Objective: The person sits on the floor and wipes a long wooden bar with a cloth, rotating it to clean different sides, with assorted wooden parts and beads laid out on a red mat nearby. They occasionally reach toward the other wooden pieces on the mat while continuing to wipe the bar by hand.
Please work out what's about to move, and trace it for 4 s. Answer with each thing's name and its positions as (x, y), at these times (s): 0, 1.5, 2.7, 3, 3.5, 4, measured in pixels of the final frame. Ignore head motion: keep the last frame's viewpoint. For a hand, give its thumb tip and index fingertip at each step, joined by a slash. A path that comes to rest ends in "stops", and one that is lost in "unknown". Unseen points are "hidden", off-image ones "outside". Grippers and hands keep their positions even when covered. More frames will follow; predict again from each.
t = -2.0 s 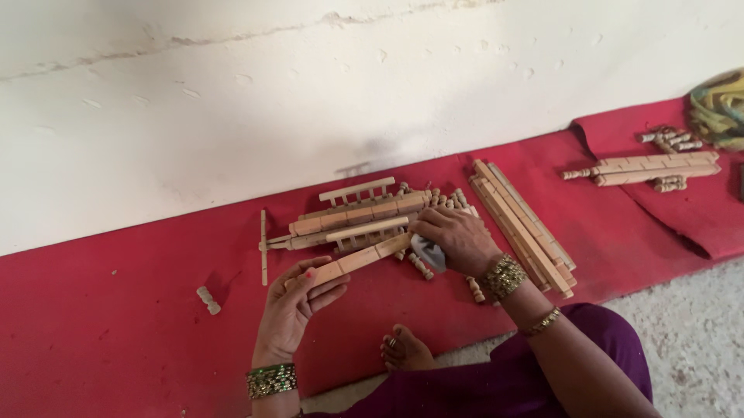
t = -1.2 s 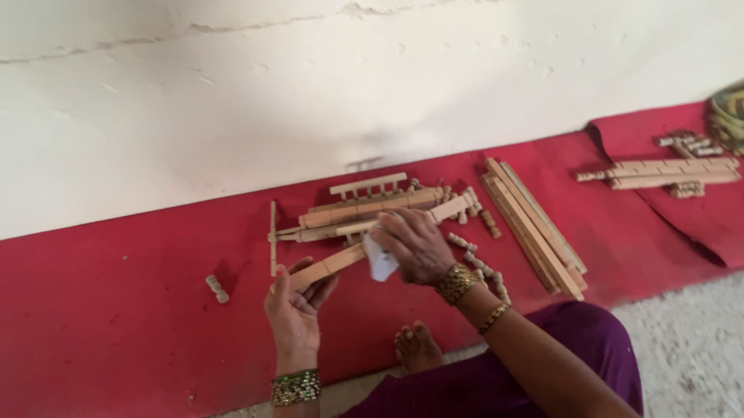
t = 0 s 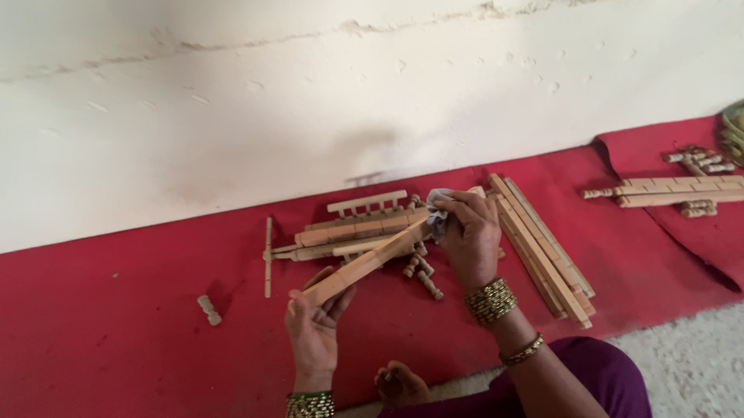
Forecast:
long grooved wooden bar: (388, 250) (381, 256) (375, 262) (400, 262) (382, 260) (372, 263)
small grey-white wiping cloth: (439, 210) (399, 236) (445, 204) (347, 281) (430, 219) (387, 243)
left hand: (290, 294)/(325, 273) (292, 303)/(326, 281) (270, 308)/(312, 285) (304, 303)/(336, 283) (286, 305)/(321, 282) (277, 304)/(315, 283)
right hand: (430, 210)/(426, 203) (405, 242)/(398, 232) (443, 220)/(449, 212) (372, 273)/(364, 271) (431, 221)/(428, 214) (398, 245)/(392, 239)

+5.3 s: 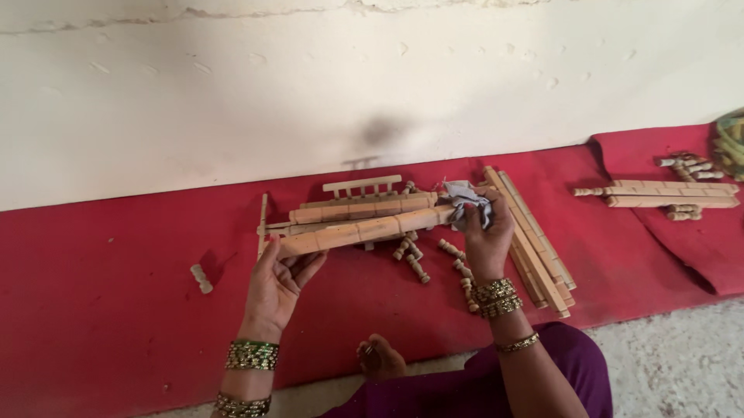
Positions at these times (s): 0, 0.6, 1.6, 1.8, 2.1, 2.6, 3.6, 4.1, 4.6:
long grooved wooden bar: (379, 229) (377, 245) (375, 237) (376, 238) (363, 238) (374, 243) (370, 236) (360, 245) (358, 240)
small grey-white wiping cloth: (466, 203) (465, 201) (442, 190) (336, 251) (387, 217) (447, 203) (325, 250) (427, 204) (342, 246)
left hand: (273, 239)/(293, 241) (291, 262)/(312, 266) (303, 266)/(321, 258) (310, 273)/(323, 261) (292, 277)/(303, 261) (276, 258)/(307, 259) (292, 266)/(313, 268) (283, 266)/(302, 257) (261, 268)/(292, 261)
right hand: (466, 202)/(469, 192) (469, 204)/(475, 192) (443, 205)/(430, 204) (356, 259)/(344, 244) (394, 226)/(389, 221) (467, 214)/(459, 202) (347, 268)/(333, 246) (418, 206)/(420, 198) (367, 252)/(357, 241)

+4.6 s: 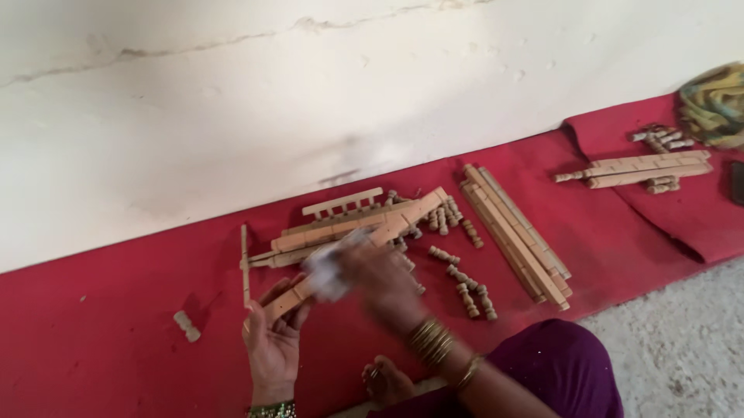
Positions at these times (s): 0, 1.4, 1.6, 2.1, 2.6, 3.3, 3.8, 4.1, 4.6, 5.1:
long grooved wooden bar: (346, 259) (360, 261) (357, 261) (345, 258) (346, 256) (363, 254) (359, 251) (358, 258) (365, 255) (371, 252)
small grey-white wiping cloth: (330, 268) (343, 269) (433, 204) (439, 213) (404, 238) (321, 298) (336, 278) (384, 242) (447, 200) (306, 299)
left hand: (249, 305)/(281, 291) (286, 302)/(308, 281) (267, 307)/(297, 282) (271, 291)/(286, 283) (278, 293)/(286, 283) (294, 296)/(309, 278) (268, 303)/(302, 278) (269, 304)/(302, 280) (267, 290)/(297, 282) (284, 296)/(305, 284)
right hand: (357, 271)/(345, 261) (360, 266)/(359, 272) (435, 202)/(435, 195) (451, 209)/(441, 209) (420, 231)/(421, 226) (335, 280)/(329, 279) (350, 269)/(339, 269) (378, 231)/(381, 229) (453, 192)/(452, 179) (314, 303)/(304, 294)

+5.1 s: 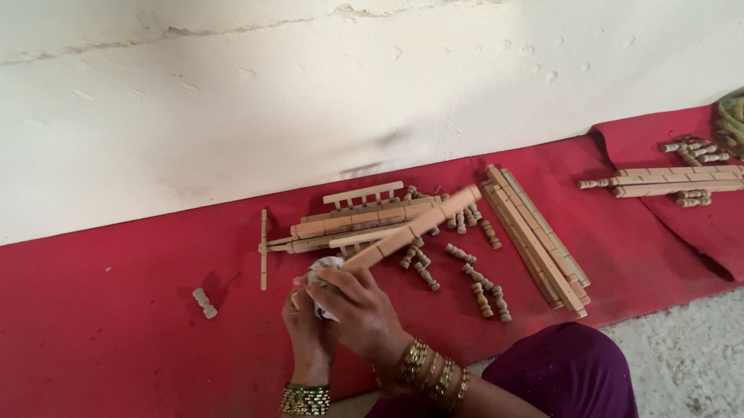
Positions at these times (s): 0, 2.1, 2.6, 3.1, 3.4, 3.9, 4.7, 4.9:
long grooved wooden bar: (388, 245) (381, 241) (377, 250) (380, 242) (368, 238) (394, 253) (388, 250) (363, 235)
small grey-white wiping cloth: (323, 284) (313, 278) (464, 193) (356, 258) (404, 214) (326, 275) (350, 238) (444, 179)
left hand: (301, 281)/(321, 272) (280, 286)/(310, 272) (294, 280)/(315, 268) (306, 284)/(323, 271) (273, 286)/(302, 269) (286, 281)/(315, 269) (281, 283)/(314, 266) (260, 262)/(298, 250)
right hand: (331, 289)/(322, 279) (327, 289)/(317, 276) (457, 201)/(456, 185) (353, 261)/(350, 254) (409, 230)/(400, 223) (334, 290)/(322, 280) (356, 274)/(344, 257) (428, 209)/(424, 198)

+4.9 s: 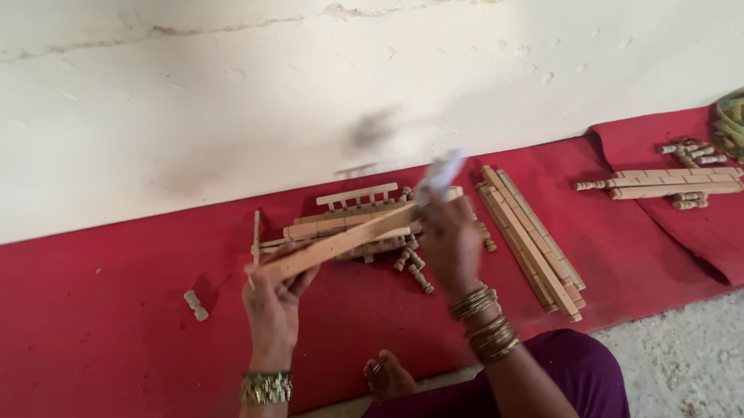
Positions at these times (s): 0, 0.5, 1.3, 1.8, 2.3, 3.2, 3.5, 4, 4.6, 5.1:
long grooved wooden bar: (356, 237) (386, 250) (356, 240) (361, 237) (364, 241) (376, 232) (383, 242) (367, 242) (363, 245) (380, 240)
small grey-white wiping cloth: (438, 181) (348, 238) (450, 222) (329, 280) (346, 258) (477, 189) (332, 276) (454, 196) (446, 198) (350, 252)
left hand: (250, 265)/(290, 252) (294, 281)/(320, 264) (259, 275)/(294, 254) (268, 284)/(306, 259) (271, 280)/(308, 258) (278, 265)/(310, 254) (286, 273)/(316, 256) (273, 274)/(309, 260) (267, 278)/(300, 263) (290, 280)/(319, 259)
right hand: (421, 211)/(418, 200) (357, 268)/(347, 257) (455, 202)/(453, 201) (338, 287)/(323, 272) (354, 270)/(343, 253) (474, 196)/(467, 180) (347, 271)/(340, 262) (443, 203)/(438, 187) (437, 202)/(427, 194) (356, 262)/(345, 254)

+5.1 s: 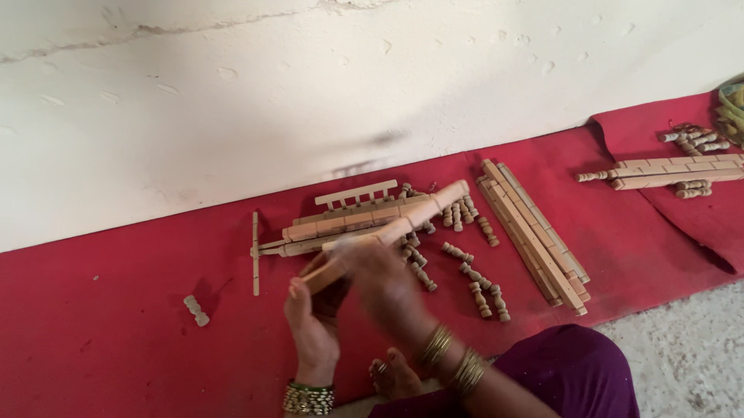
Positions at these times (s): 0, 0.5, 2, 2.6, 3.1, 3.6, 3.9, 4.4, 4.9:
long grooved wooden bar: (381, 238) (390, 241) (354, 245) (360, 243) (371, 245) (362, 245) (374, 243) (382, 244) (354, 236)
small grey-white wiping cloth: (351, 252) (321, 269) (447, 197) (406, 213) (333, 259) (464, 193) (470, 191) (368, 242) (445, 197)
left hand: (291, 282)/(320, 260) (289, 282)/(323, 258) (251, 280)/(293, 254) (246, 283)/(294, 257) (270, 283)/(307, 261) (273, 267)/(308, 255) (272, 268)/(304, 261) (298, 276)/(321, 255) (259, 280)/(290, 253)
right hand: (357, 262)/(346, 254) (333, 284)/(320, 274) (434, 207)/(420, 196) (405, 224)/(393, 218) (353, 275)/(330, 265) (472, 193)/(468, 177) (480, 194)/(477, 178) (377, 251)/(361, 240) (439, 206)/(431, 196)

